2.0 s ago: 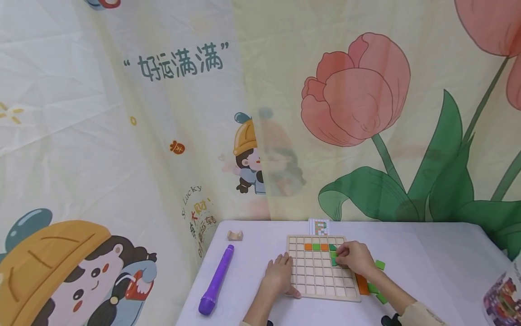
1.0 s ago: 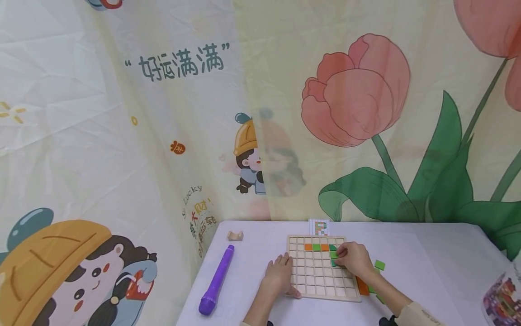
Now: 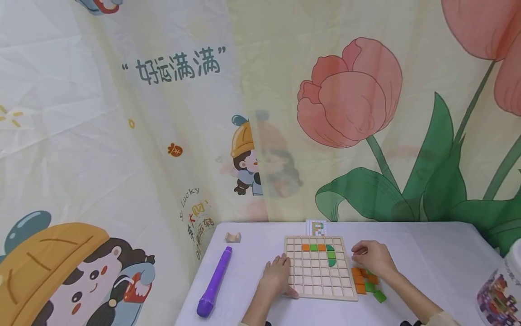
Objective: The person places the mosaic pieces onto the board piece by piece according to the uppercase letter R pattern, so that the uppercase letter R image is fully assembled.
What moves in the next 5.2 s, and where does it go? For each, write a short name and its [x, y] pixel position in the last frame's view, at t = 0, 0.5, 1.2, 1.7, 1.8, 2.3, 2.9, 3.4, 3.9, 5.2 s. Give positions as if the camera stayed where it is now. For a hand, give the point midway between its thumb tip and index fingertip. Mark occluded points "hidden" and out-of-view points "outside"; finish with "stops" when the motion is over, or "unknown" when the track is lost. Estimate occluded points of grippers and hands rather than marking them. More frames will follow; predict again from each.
orange square tile: [372, 279] [372, 279] [372, 279] hidden hidden hidden [371, 281] [359, 263] [341, 257] [323, 263]
right hand: [352, 257] [368, 259] [375, 264] [371, 279] [372, 280] [370, 281] [370, 282] [358, 261] [341, 254] [323, 262]

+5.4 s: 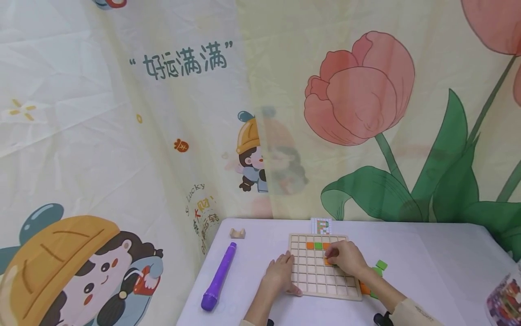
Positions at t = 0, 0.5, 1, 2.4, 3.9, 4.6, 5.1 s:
light green square tile: [382, 265] [382, 265] hidden [349, 251] [318, 262] stops
right hand: [327, 260] [338, 254] [368, 256] [350, 250] [317, 256] [325, 255] [353, 256]

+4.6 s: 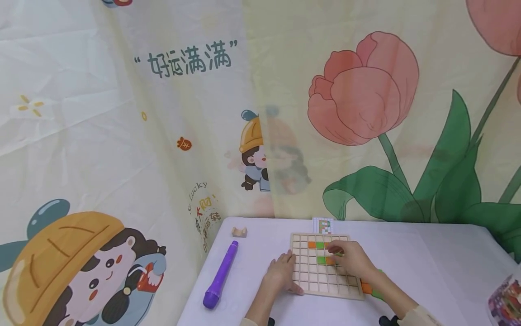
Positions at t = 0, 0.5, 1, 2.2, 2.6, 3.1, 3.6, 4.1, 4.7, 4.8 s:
orange square tile: [369, 272] [369, 272] [369, 272] [371, 267] [345, 256] [323, 255] [314, 258] stops
right hand: [327, 255] [354, 256] [369, 267] [368, 264] [344, 254] [322, 252] [312, 255] [311, 258] [329, 249] [334, 248]

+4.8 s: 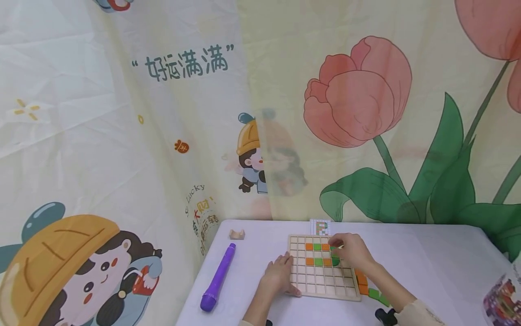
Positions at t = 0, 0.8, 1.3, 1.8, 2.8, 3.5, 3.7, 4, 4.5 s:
light green square tile: [377, 276] [377, 276] [378, 276] [371, 266] [336, 255] [322, 253] [317, 254] [311, 253] [309, 254]
right hand: [331, 249] [375, 275] [377, 274] [370, 262] [335, 251] [322, 248] [317, 249] [310, 249] [307, 250]

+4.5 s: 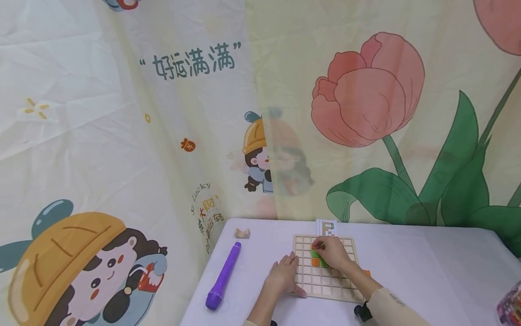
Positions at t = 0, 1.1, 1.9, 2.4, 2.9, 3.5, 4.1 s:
light green square tile: [382, 296] [382, 296] [382, 296] [382, 296] [382, 296] [382, 297] [370, 285]
right hand: [313, 251] [327, 248] [353, 264] [362, 279] [369, 284] [373, 280] [365, 285]

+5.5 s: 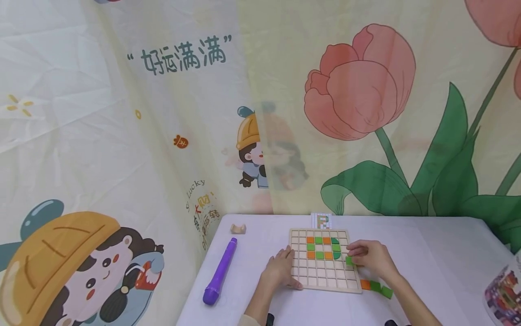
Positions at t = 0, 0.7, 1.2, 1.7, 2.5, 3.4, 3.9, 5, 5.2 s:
light green square tile: [349, 261] [331, 259] [320, 259] [315, 260] [311, 263] stops
orange square tile: [360, 264] [360, 264] [360, 264] [360, 264] [360, 264] [360, 264] [360, 264] [354, 256] [347, 256]
right hand: [350, 257] [330, 254] [321, 256] [314, 255] [311, 261] [335, 253] [357, 255] [355, 255] [348, 255]

